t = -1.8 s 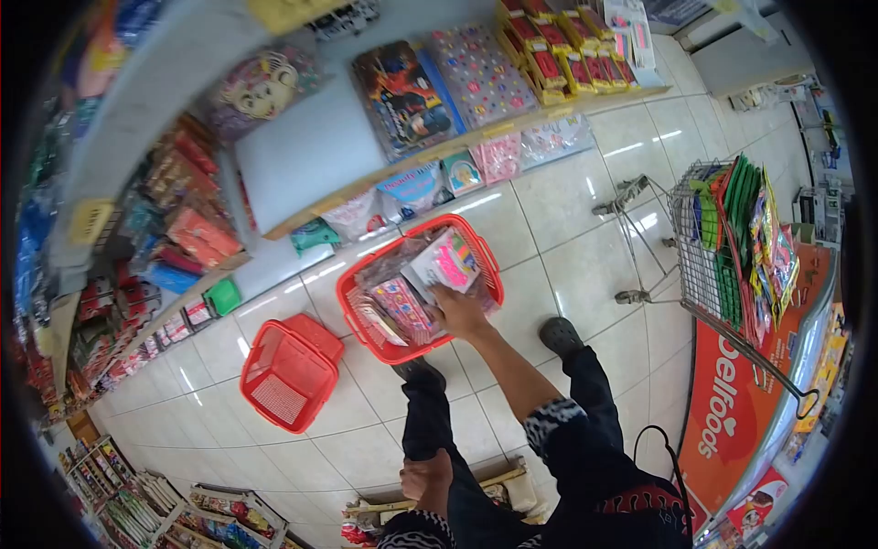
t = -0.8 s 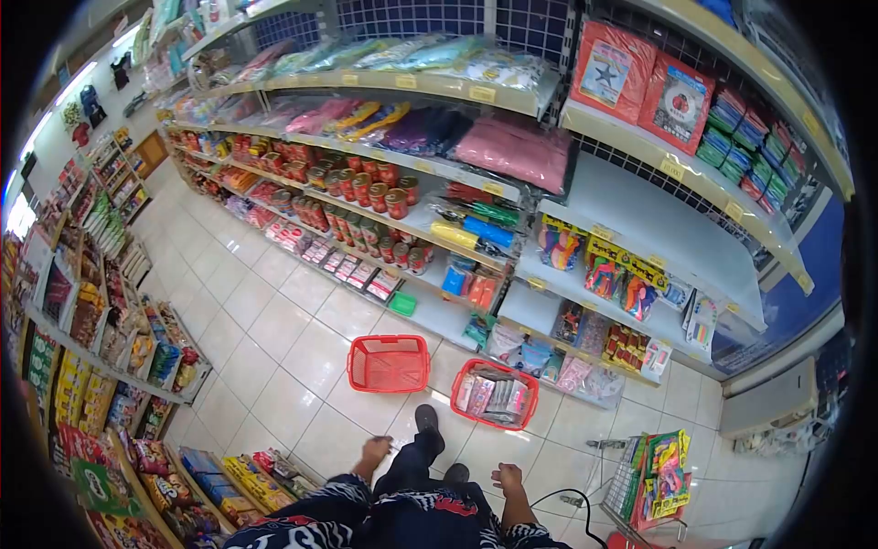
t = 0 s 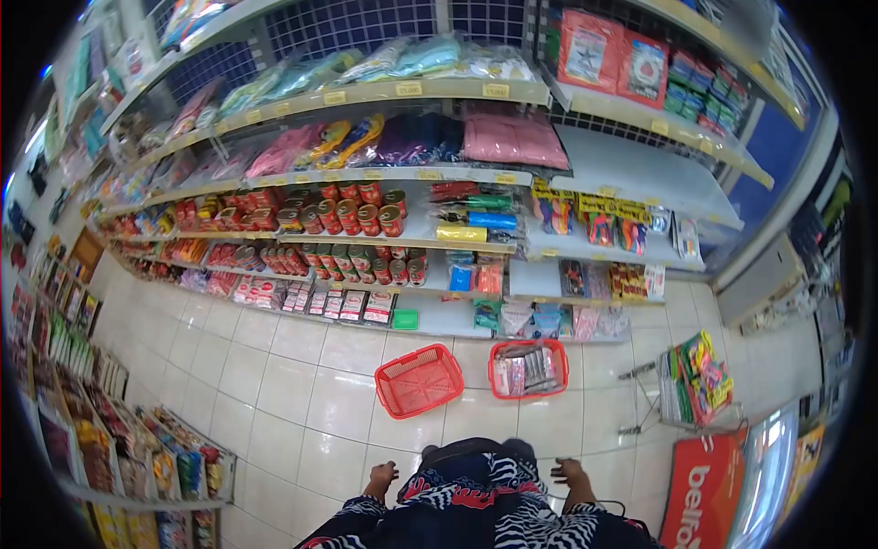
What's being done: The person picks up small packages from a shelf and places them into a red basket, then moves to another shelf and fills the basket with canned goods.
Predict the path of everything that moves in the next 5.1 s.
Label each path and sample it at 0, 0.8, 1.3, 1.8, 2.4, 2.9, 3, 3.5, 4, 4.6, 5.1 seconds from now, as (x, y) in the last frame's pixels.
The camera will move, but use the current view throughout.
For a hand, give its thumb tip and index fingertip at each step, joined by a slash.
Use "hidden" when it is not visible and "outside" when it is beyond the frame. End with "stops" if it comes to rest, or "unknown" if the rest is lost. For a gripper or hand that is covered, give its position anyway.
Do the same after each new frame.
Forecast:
red patterned envelope pack: (488, 279) (488, 279) (494, 276) (503, 281) (435, 378) (435, 373) (436, 374) (433, 366) stops
blue envelope pack: (461, 277) (461, 277) (461, 277) (461, 277) (461, 277) (461, 277) (461, 277) (461, 277) (461, 276) (476, 278) (426, 369)
left hand: (394, 462)/(394, 466) (432, 448)/(410, 457) (435, 446)/(415, 452) (434, 445)/(414, 450) (433, 444)/(412, 450) (430, 446)/(410, 452) (430, 446)/(409, 452) (433, 436)/(411, 440) (435, 435)/(413, 436) (432, 436)/(411, 439) (428, 444)/(408, 448)
right hand: (555, 459)/(553, 462) (592, 403)/(599, 398) (486, 280)/(509, 270) (499, 284)/(507, 277) (438, 378)/(441, 375) (435, 384)/(440, 373) (433, 390)/(439, 379) (433, 341)/(434, 332) (462, 280)/(476, 276) (483, 286)/(485, 286) (433, 366)/(437, 366)

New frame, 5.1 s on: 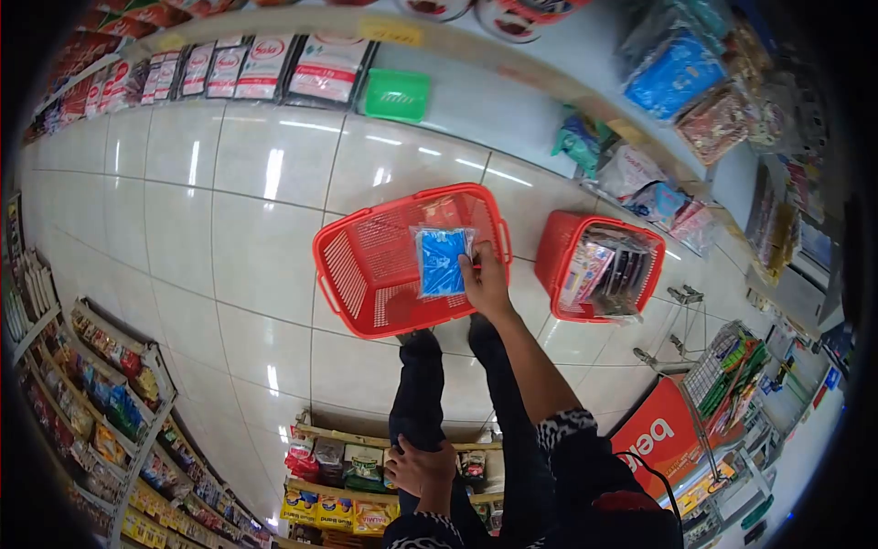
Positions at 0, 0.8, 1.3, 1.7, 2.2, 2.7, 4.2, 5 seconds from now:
blue envelope pack: (443, 261) (417, 232) (433, 224) (451, 220) stops
brown and gold envelope pack: (713, 124) (713, 124) (713, 124) (713, 124) (716, 115) (708, 209) (449, 213) (461, 213)
right hand: (462, 255)/(472, 256) (422, 258)/(430, 232) (432, 244)/(447, 228) (542, 229)/(552, 218) (690, 125)/(746, 148) (704, 236)/(725, 240) (440, 235)/(454, 208) (446, 232)/(466, 218)

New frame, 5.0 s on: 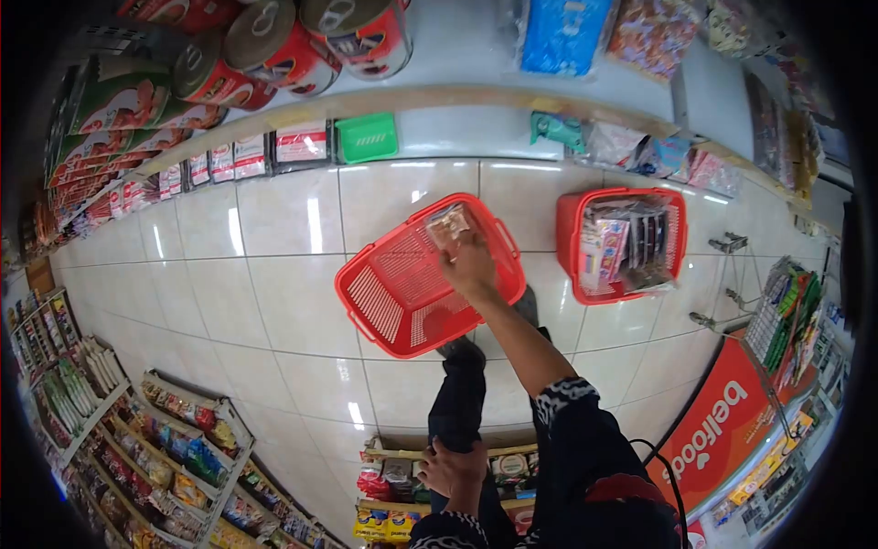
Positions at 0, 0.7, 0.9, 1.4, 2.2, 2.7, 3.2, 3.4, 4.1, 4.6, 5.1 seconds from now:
blue envelope pack: (454, 235) (454, 235) (454, 235) (454, 235) (444, 229) (462, 275) (623, 263) (615, 265) (614, 266) (614, 266) hidden
pink envelope pack: (462, 228) (462, 228) (462, 228) (462, 228) (462, 228) (462, 228) (462, 228) (462, 228) (449, 230) (503, 290) (617, 262)
brown and gold envelope pack: (451, 228) (491, 253) (614, 249) (611, 258) (613, 262) (613, 262) hidden hidden hidden hidden hidden
right hand: (441, 250)/(456, 231) (496, 260)/(508, 259) (616, 257)/(631, 261) (611, 268)/(626, 258) (452, 240)/(467, 224) (471, 284)/(479, 273) (629, 271)/(642, 259) (622, 270)/(634, 257) (453, 242)/(468, 231) (488, 303)/(517, 281) (604, 272)/(630, 272)

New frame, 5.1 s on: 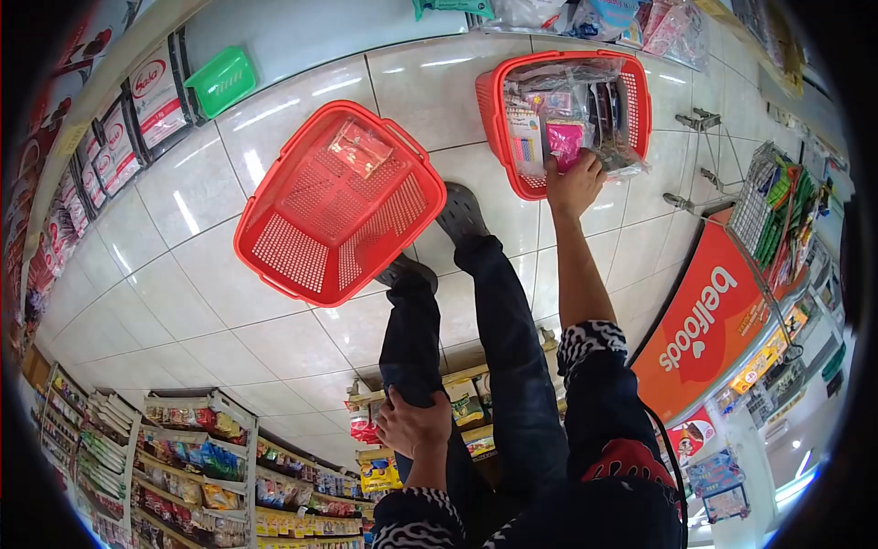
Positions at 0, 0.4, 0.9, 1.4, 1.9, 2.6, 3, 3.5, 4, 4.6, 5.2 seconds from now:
red patterned envelope pack: (359, 148) (359, 148) (344, 164) (428, 180) (563, 143) hidden hidden hidden (581, 147) stops
blue envelope pack: hidden hidden hidden hidden outside outside outside (555, 153) (520, 155) (526, 155) (534, 156)
left hand: (433, 397)/(389, 391) (428, 398)/(386, 391) (428, 409)/(389, 404) (420, 399)/(380, 394) (427, 387)/(387, 389) (439, 389)/(404, 395) (442, 389)/(406, 396) (441, 386)/(402, 389) stops
right hand: (550, 158)/(583, 154) (462, 169)/(483, 152) (344, 183)/(366, 158) (421, 195)/(448, 167) (563, 157)/(595, 157) unknown

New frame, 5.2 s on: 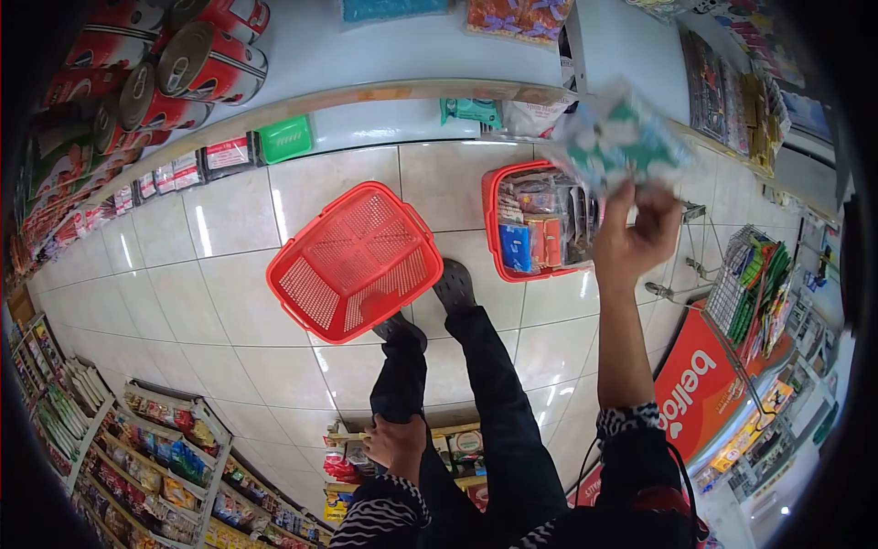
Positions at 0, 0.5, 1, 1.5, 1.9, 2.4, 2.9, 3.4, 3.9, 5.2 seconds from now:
green floral envelope pack: (620, 141) (528, 206) (520, 223) (457, 337) (472, 387) (526, 277) (533, 199) (548, 186) (548, 186) hidden
teal envelope pack: (392, 7) (392, 7) (392, 7) (392, 7) (392, 7) (392, 7) (392, 7) (392, 7) outside (520, 200)
left hand: (411, 421)/(377, 419) (412, 421)/(379, 419) (411, 420)/(381, 423) (453, 363)/(435, 338) (470, 384)/(449, 352) (434, 446)/(388, 407) (418, 441)/(377, 403) (429, 443)/(384, 404) (437, 435)/(386, 401) (430, 438)/(387, 402)
right hand: (620, 183)/(633, 195) (524, 221)/(537, 221) (519, 246)/(554, 197) (477, 363)/(477, 294) (477, 403)/(478, 378) (526, 284)/(536, 266) (537, 207)/(545, 205) (528, 176)/(551, 165) outside (530, 206)/(541, 206)

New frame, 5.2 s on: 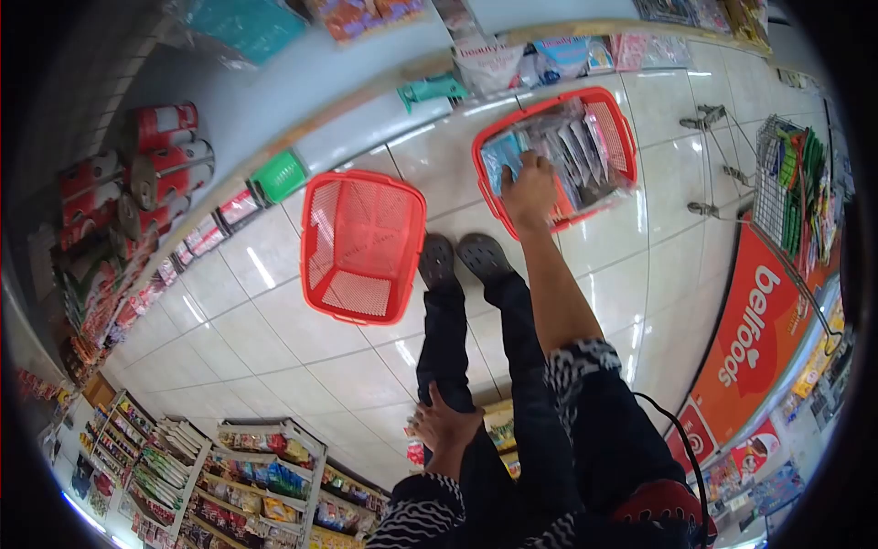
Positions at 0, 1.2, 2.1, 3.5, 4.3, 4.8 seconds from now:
orange and purple envelope pack: (368, 15) (577, 133) hidden hidden hidden hidden
golden yellow envelope pack: hidden outside outside (552, 148) (561, 143) (561, 143)
coral envelope pack with gold motifs: hidden hidden hidden outside outside (616, 160)
right hand: (512, 164)/(523, 160) (582, 160)/(595, 138) (510, 113)/(533, 91) (570, 159)/(582, 153) outside (605, 190)/(607, 189)

